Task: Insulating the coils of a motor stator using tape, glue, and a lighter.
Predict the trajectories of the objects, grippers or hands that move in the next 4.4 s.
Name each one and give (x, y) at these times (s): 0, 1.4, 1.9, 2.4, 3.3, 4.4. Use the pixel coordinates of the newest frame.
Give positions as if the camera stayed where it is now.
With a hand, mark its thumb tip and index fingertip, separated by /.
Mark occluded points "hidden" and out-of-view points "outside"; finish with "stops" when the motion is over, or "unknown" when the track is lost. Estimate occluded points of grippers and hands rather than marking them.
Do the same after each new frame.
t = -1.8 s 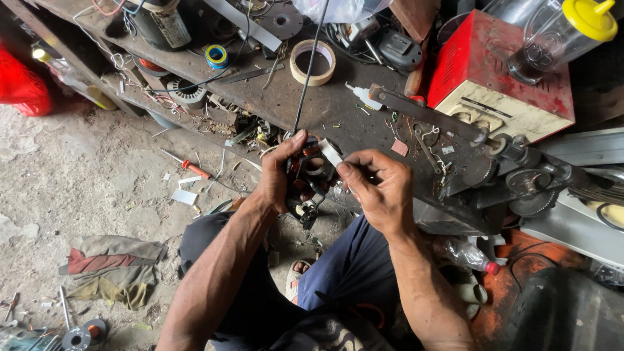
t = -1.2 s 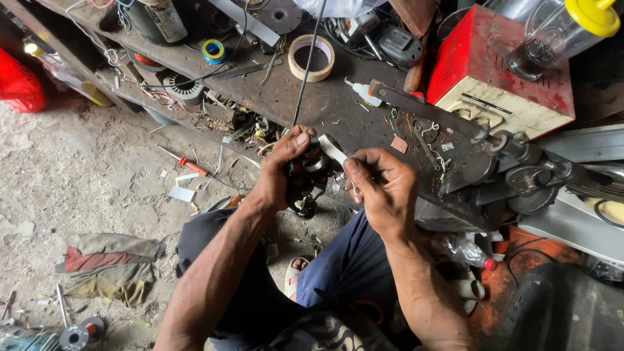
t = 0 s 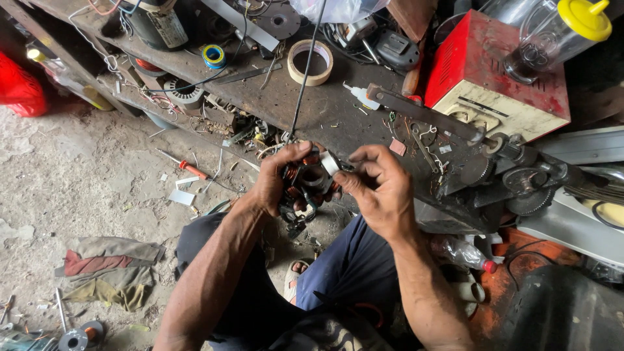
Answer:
motor stator with copper coils: (309, 179) (334, 173) (334, 172) (334, 170) (334, 176) (333, 169)
strip of white tape: (330, 164) (344, 158) (342, 157) stops
left hand: (304, 140)/(319, 155) (356, 191)/(332, 158) (350, 186)/(335, 143) (340, 183)/(333, 139) (323, 168)/(342, 146) (346, 165)/(344, 148)
right hand: (338, 172)/(351, 162) (359, 169)/(361, 179) (355, 172)/(353, 181) (349, 174)/(354, 176) (360, 163)/(361, 170) (347, 159)/(353, 161)

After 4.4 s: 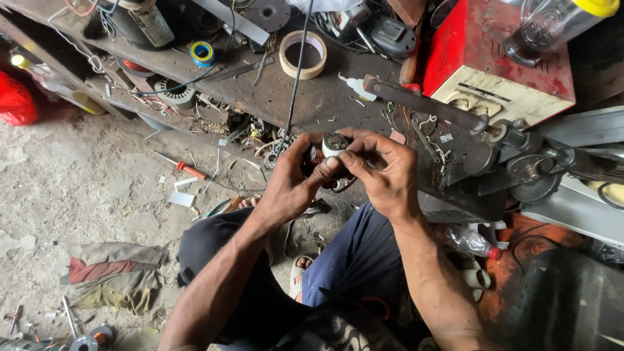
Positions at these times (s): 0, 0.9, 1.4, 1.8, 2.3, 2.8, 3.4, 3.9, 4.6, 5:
motor stator with copper coils: (327, 166) (324, 167) (321, 166) (323, 169) (323, 168) (323, 168) (294, 149) (290, 145) (306, 142) (328, 146)
strip of white tape: (332, 150) (320, 143) (315, 141) (318, 143) (319, 143) (319, 144) (287, 124) (277, 124) (291, 121) (317, 130)
small white glue bottle: (360, 88) (359, 86) (364, 121) (368, 146) (368, 144) (368, 149) (349, 191) hidden hidden hidden
left hand: (339, 161)/(336, 143) (319, 148)/(324, 149) (316, 143)/(319, 150) (320, 143)/(322, 154) (319, 143)/(322, 153) (319, 144)/(324, 155) (282, 122)/(293, 130) (257, 122)/(271, 111) (271, 122)/(288, 105) (301, 137)/(316, 118)
right hand: (340, 154)/(347, 156) (361, 91)/(370, 90) (356, 132)/(362, 119) (362, 149)/(366, 140) (363, 147)/(367, 140) (361, 151)/(366, 144) (344, 200)/(349, 191) (309, 161)/(310, 159) (354, 184)/(352, 182) (340, 153)/(345, 138)

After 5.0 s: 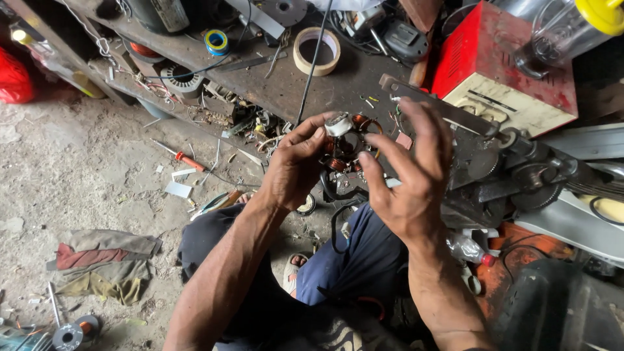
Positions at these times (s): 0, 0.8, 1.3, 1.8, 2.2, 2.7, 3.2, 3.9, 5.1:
motor stator with copper coils: (348, 143) (349, 133) (347, 134) (342, 142) (342, 146) (337, 146) (341, 160) (342, 163) (335, 166)
strip of white tape: (338, 127) (333, 116) (334, 119) (331, 136) (327, 126) (323, 127) (332, 157) (331, 160) hidden
left hand: (323, 133)/(338, 114) (319, 124)/(330, 106) (322, 126)/(329, 108) (352, 161)/(333, 107) (320, 123)/(332, 113) (314, 122)/(321, 113) (360, 171)/(342, 143) (358, 178)/(343, 148) (351, 140)/(345, 145)
right hand: (363, 152)/(368, 137) (345, 168)/(354, 160) (372, 160)/(368, 165) (334, 182)/(330, 182) (378, 166)/(383, 163) (358, 167)/(369, 162) (379, 156)/(380, 152) (350, 188)/(359, 150) (339, 167)/(362, 174)

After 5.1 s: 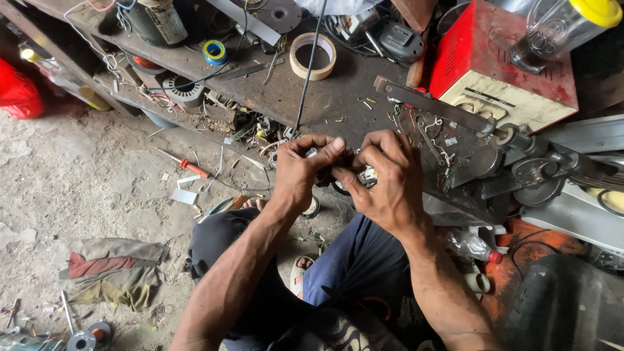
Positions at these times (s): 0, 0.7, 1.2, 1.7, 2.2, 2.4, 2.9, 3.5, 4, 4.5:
motor stator with copper coils: (331, 168) (327, 165) (331, 161) (326, 161) (331, 172) (336, 170) (321, 160) (310, 162) (233, 110) (207, 112)
strip of white tape: hidden hidden hidden hidden hidden hidden hidden hidden (207, 105) (181, 105)
left hand: (345, 141)/(341, 146) (326, 144)/(325, 148) (346, 156)/(340, 155) (340, 145)/(335, 157) (340, 154)/(337, 165) (339, 152)/(338, 161) (329, 144)/(324, 153) (304, 126)/(310, 126) (176, 98)/(222, 68) (142, 108)/(197, 65)
right hand: (334, 168)/(358, 174) (356, 153)/(353, 154) (355, 148)/(350, 138) (347, 149)/(332, 155) (346, 156)/(336, 171) (360, 147)/(347, 168) (326, 167)/(335, 147) (324, 157)/(327, 144) (278, 63)/(278, 59) (268, 35)/(280, 44)

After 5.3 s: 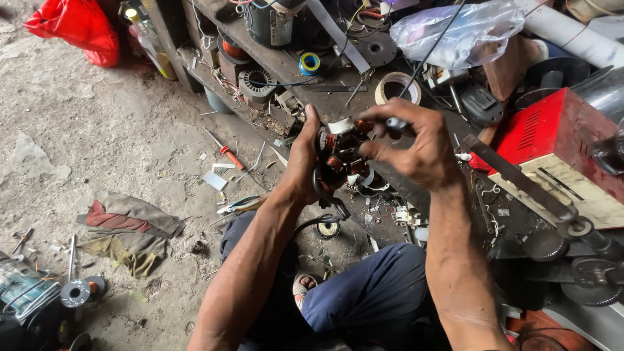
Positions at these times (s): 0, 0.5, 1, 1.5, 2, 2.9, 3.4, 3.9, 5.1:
motor stator with copper coils: (342, 148) (345, 160) (349, 147) (357, 160) (360, 163) (368, 172) (370, 172) (369, 170) (366, 168)
strip of white tape: (340, 126) (349, 130) (344, 125) (358, 144) (363, 148) (373, 159) stops
dark lighter: (395, 125) (390, 149) (448, 153) (404, 163) (401, 170) (390, 185) (391, 184) (393, 189) (387, 199)
left hand: (306, 117)/(337, 128) (319, 117)/(340, 128) (320, 111)/(351, 134) (327, 114)/(378, 130) (331, 116)/(382, 135) (358, 133)/(394, 148) (360, 126)/(387, 173) (356, 122)/(390, 151) (353, 128)/(392, 144)
right hand: (352, 147)/(360, 121) (352, 138)/(352, 135) (430, 155)/(422, 132) (404, 160)/(392, 159) (398, 166)/(399, 160) (393, 168)/(394, 166) (394, 167)/(393, 169) (399, 171)/(396, 172) (390, 182)/(386, 179)

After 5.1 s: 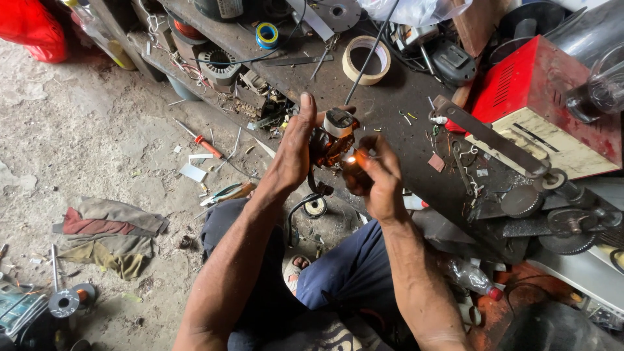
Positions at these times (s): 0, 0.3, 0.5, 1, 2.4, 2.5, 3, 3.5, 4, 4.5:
motor stator with copper coils: (331, 140) (334, 141) (337, 144) (338, 146) (275, 107) (250, 105) (207, 96) (293, 121) (362, 160) (363, 160)
strip of white tape: (335, 127) (338, 129) (340, 132) (341, 132) (266, 96) (237, 87) (179, 78) (285, 97) (369, 142) (370, 141)
dark lighter: (358, 170) (353, 171) (353, 168) (355, 164) (406, 130) (386, 122) (411, 122) stops
thin metal blade: (293, 60) (293, 60) (293, 60) (293, 60) (293, 60) (293, 60) (288, 60) (360, 83) hidden hidden
left hand: (309, 98)/(357, 109) (314, 100)/(361, 109) (321, 104)/(363, 115) (318, 104)/(358, 118) (232, 75)/(288, 75) (194, 71)/(248, 67) (137, 79)/(190, 65) (241, 70)/(318, 83) (343, 111)/(361, 133) (347, 108)/(361, 120)
right hand: (362, 150)/(357, 148) (357, 152)/(355, 150) (360, 149)/(359, 149) (361, 143)/(360, 146) (394, 119)/(401, 114) (374, 112)/(375, 111) (274, 88)/(275, 73) (379, 97)/(364, 85) (391, 156)/(384, 152) (397, 160)/(375, 156)

